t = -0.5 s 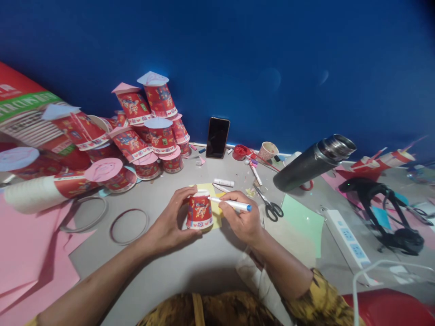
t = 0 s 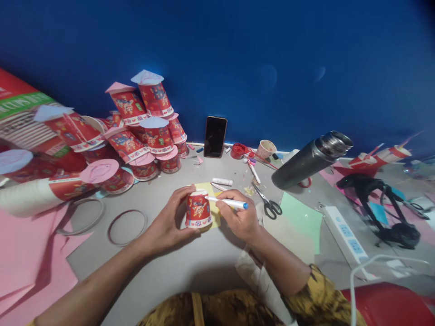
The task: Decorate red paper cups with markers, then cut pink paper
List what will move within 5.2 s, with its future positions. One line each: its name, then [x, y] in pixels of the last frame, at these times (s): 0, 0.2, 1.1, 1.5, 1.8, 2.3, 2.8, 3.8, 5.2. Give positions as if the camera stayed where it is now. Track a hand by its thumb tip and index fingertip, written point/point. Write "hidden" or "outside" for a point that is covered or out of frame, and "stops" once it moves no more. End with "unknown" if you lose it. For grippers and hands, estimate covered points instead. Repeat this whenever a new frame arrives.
white marker with blue end: [228, 202] [228, 202] [216, 218] [224, 214] [228, 209] [219, 217] [230, 209] [236, 204] [232, 205]
left hand: [199, 226]/[196, 190] [200, 225]/[196, 190] [201, 224]/[198, 194] [201, 226]/[198, 195] [202, 224]/[198, 194] [202, 228]/[201, 196] [203, 226]/[200, 196] [202, 224]/[193, 190] [186, 197]/[206, 217]
right hand: [218, 201]/[216, 202] [218, 202]/[215, 204] [205, 219]/[202, 219] [213, 213]/[211, 216] [217, 208]/[215, 211] [207, 217]/[203, 216] [219, 206]/[217, 210] [225, 204]/[220, 201] [221, 213]/[220, 203]

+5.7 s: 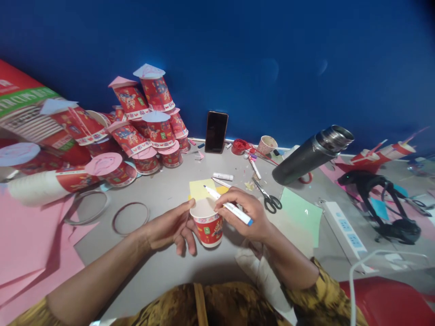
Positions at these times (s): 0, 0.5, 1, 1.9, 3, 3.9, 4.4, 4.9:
red printed paper cup: [207, 223] [213, 214] [209, 214] [201, 202] [205, 212] [198, 201] [203, 211] [208, 214]
white marker with blue end: [228, 206] [235, 193] [236, 188] [235, 192] [231, 189] [241, 187] [229, 193] [230, 194]
left hand: [195, 199]/[206, 233] [205, 238]/[204, 188] [202, 229]/[208, 193] [185, 211]/[206, 191] [202, 229]/[200, 193] [195, 219]/[192, 184] [205, 230]/[202, 188] [209, 238]/[207, 190]
right hand: [219, 209]/[216, 208] [224, 196]/[224, 192] [227, 192]/[227, 186] [225, 195]/[224, 190] [223, 194]/[223, 187] [238, 186]/[231, 184] [222, 195]/[220, 188] [219, 199]/[219, 193]

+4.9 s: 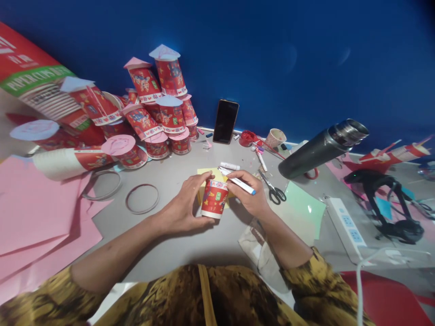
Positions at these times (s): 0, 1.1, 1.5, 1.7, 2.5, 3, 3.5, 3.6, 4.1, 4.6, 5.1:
red printed paper cup: [215, 198] [208, 189] [207, 188] [208, 189] [208, 190] [209, 189] stops
white marker with blue end: [237, 181] [235, 198] [234, 203] [236, 199] [236, 200] [239, 197] [243, 196] [243, 197] [242, 202] [233, 208] [241, 202]
left hand: [215, 220]/[215, 176] [207, 202]/[210, 173] [206, 202]/[209, 172] [203, 201]/[209, 173] [204, 203]/[211, 174] [206, 203]/[208, 172] [207, 204]/[206, 171] [207, 203]/[206, 171] [206, 201]/[205, 171] stops
right hand: [227, 185]/[227, 180] [224, 198]/[223, 200] [222, 202]/[221, 205] [224, 198]/[223, 201] [225, 200]/[224, 204] [229, 194]/[227, 200] [231, 194]/[230, 199] [231, 195]/[230, 200] [230, 200]/[231, 205] [221, 206]/[221, 211] [230, 198]/[230, 205]

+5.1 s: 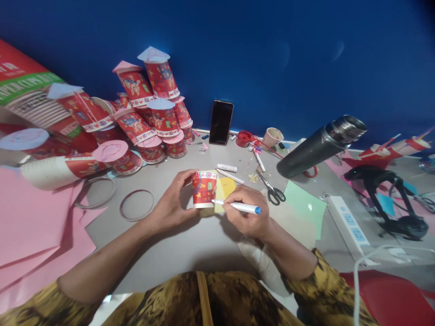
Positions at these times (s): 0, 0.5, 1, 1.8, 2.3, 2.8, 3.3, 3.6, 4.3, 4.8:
white marker with blue end: [237, 206] [232, 209] [236, 205] [235, 207] [245, 189] [239, 183] [245, 176] [242, 175] [235, 191] [234, 192]
right hand: [225, 202]/[225, 209] [219, 207]/[219, 212] [225, 201]/[225, 208] [223, 204]/[224, 211] [235, 190]/[232, 188] [232, 184]/[228, 181] [242, 171]/[234, 177] [244, 167]/[236, 175] [224, 192]/[222, 193] [223, 193]/[220, 194]

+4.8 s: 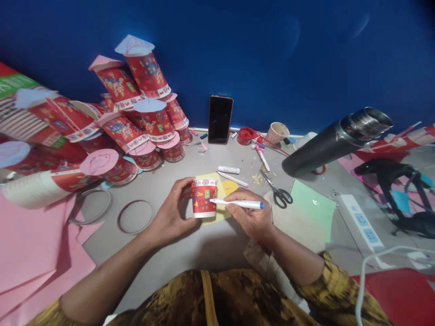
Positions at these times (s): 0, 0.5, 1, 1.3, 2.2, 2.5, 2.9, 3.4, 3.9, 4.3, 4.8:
white marker with blue end: [238, 203] [239, 206] [239, 207] [237, 210] [233, 218] [239, 212] [236, 216] [238, 214] [242, 212] [235, 217] [235, 216]
left hand: [201, 214]/[195, 181] [203, 214]/[196, 181] [201, 213]/[194, 180] [198, 212]/[196, 181] [196, 216]/[200, 184] [196, 212]/[197, 182] [196, 213]/[199, 184] [198, 213]/[198, 183] [198, 213]/[199, 183] [197, 216]/[203, 186] [197, 217]/[203, 187]
right hand: [226, 204]/[222, 206] [227, 206]/[224, 210] [226, 207]/[223, 211] [225, 210]/[222, 214] [220, 218]/[215, 220] [227, 210]/[223, 214] [224, 214]/[220, 217] [226, 211]/[224, 216] [228, 210]/[225, 215] [222, 216]/[219, 218] [222, 215]/[219, 218]

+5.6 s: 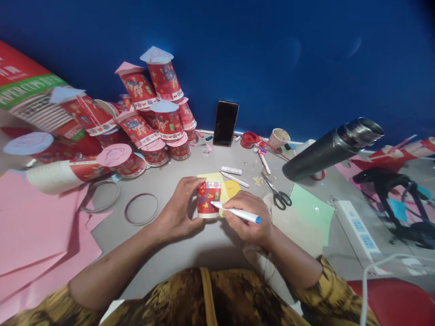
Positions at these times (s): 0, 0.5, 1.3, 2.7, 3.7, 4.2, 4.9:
white marker with blue end: [236, 212] [236, 212] [234, 217] [236, 216] [246, 209] [242, 211] [239, 214]
right hand: [224, 211]/[220, 212] [224, 212]/[221, 212] [222, 215]/[220, 219] [224, 215]/[222, 219] [233, 207]/[232, 213] [229, 209]/[226, 212] [226, 211]/[225, 217]

